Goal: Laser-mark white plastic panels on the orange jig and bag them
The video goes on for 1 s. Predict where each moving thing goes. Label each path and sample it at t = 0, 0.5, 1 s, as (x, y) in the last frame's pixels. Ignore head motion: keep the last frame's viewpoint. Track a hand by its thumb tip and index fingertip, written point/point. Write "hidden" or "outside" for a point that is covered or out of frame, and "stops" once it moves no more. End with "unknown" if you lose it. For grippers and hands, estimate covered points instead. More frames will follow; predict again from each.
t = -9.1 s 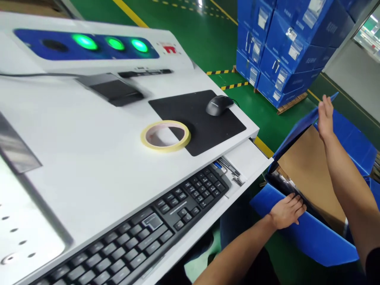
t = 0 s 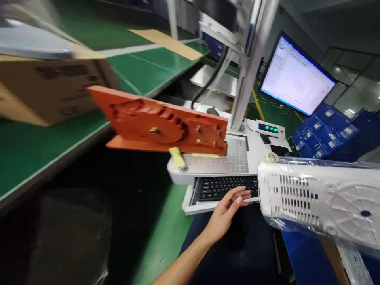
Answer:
white vented plastic panel: hidden (282, 196) (264, 239)
clear plastic bag: hidden (284, 191) (265, 244)
left hand: (242, 196)/(246, 188) (204, 199)/(206, 197) (267, 187)/(275, 187)

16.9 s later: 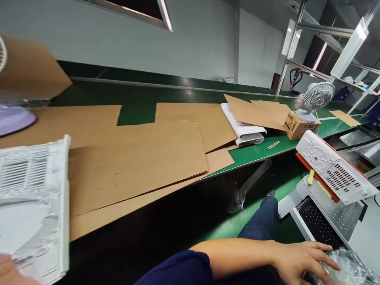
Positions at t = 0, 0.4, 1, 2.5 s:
clear plastic bag: (344, 268) outside (326, 261) hidden
left hand: outside outside/(336, 278) (319, 256)/(321, 251) (309, 151)/(302, 144)

